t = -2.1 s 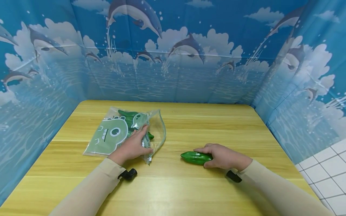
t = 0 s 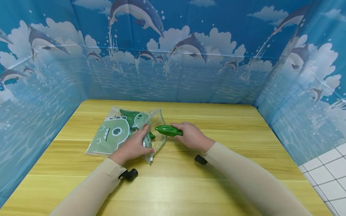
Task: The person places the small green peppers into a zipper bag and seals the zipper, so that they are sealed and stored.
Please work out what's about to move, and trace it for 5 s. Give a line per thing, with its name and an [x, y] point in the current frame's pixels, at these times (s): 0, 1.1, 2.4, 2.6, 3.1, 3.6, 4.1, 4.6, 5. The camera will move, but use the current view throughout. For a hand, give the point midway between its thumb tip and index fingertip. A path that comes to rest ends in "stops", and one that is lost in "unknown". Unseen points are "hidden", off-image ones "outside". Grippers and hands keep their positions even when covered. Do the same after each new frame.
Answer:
small green pepper: [169, 130] [155, 131] stops
right hand: [178, 131] [165, 130] [161, 130] [162, 132] [163, 133] [162, 131] stops

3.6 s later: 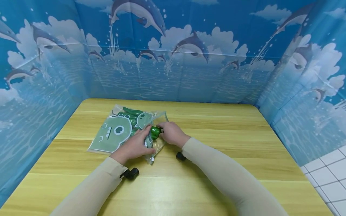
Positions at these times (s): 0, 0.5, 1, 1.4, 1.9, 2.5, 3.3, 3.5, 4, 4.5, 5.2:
right hand: [162, 131] [160, 130] [161, 130] [160, 129] [161, 129] [165, 126] [180, 120] [181, 121] [184, 122] [186, 123] [187, 123]

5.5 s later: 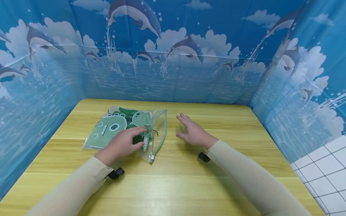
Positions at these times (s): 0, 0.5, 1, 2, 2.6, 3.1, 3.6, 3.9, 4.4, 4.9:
left hand: [152, 136] [152, 156] [154, 157] [158, 159] [160, 161] [162, 163] [163, 164] [162, 163] [161, 159] [159, 148]
right hand: [182, 125] [178, 129] [172, 138] [167, 146] [167, 148] [167, 148] [168, 148] [168, 148] [167, 147] [163, 145]

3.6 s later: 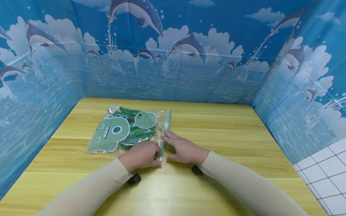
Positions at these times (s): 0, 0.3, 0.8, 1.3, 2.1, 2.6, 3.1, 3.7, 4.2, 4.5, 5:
left hand: [164, 164] [163, 162] [162, 158] [160, 148] [159, 140] [160, 140] [159, 139] [159, 138] [157, 137] stops
right hand: [169, 148] [169, 148] [168, 147] [164, 144] [160, 142] [160, 141] [160, 140] [161, 139] [162, 138] [163, 138] [165, 137]

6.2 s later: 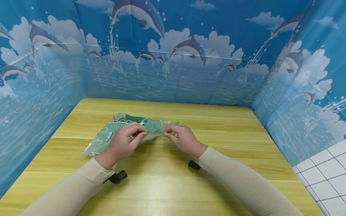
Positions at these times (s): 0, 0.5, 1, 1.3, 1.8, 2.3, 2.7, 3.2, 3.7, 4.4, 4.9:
right hand: [169, 135] [170, 134] [172, 134] [173, 133] [174, 132] [175, 132] [176, 131] stops

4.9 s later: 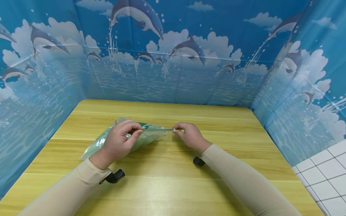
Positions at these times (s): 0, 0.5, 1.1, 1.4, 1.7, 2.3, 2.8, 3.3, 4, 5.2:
clear zipper bag with green dinosaur print: [130, 136] [130, 136] [131, 138] [132, 139] [133, 138] [133, 139] [133, 139] [133, 139] [133, 141] [135, 142]
left hand: [147, 132] [146, 131] [145, 131] [145, 131] [144, 131] [144, 130] [144, 131] [145, 132] [155, 140] [173, 146]
right hand: [178, 132] [179, 131] [181, 131] [181, 131] [182, 131] [183, 131] [184, 131] [184, 130] [188, 126] [194, 124]

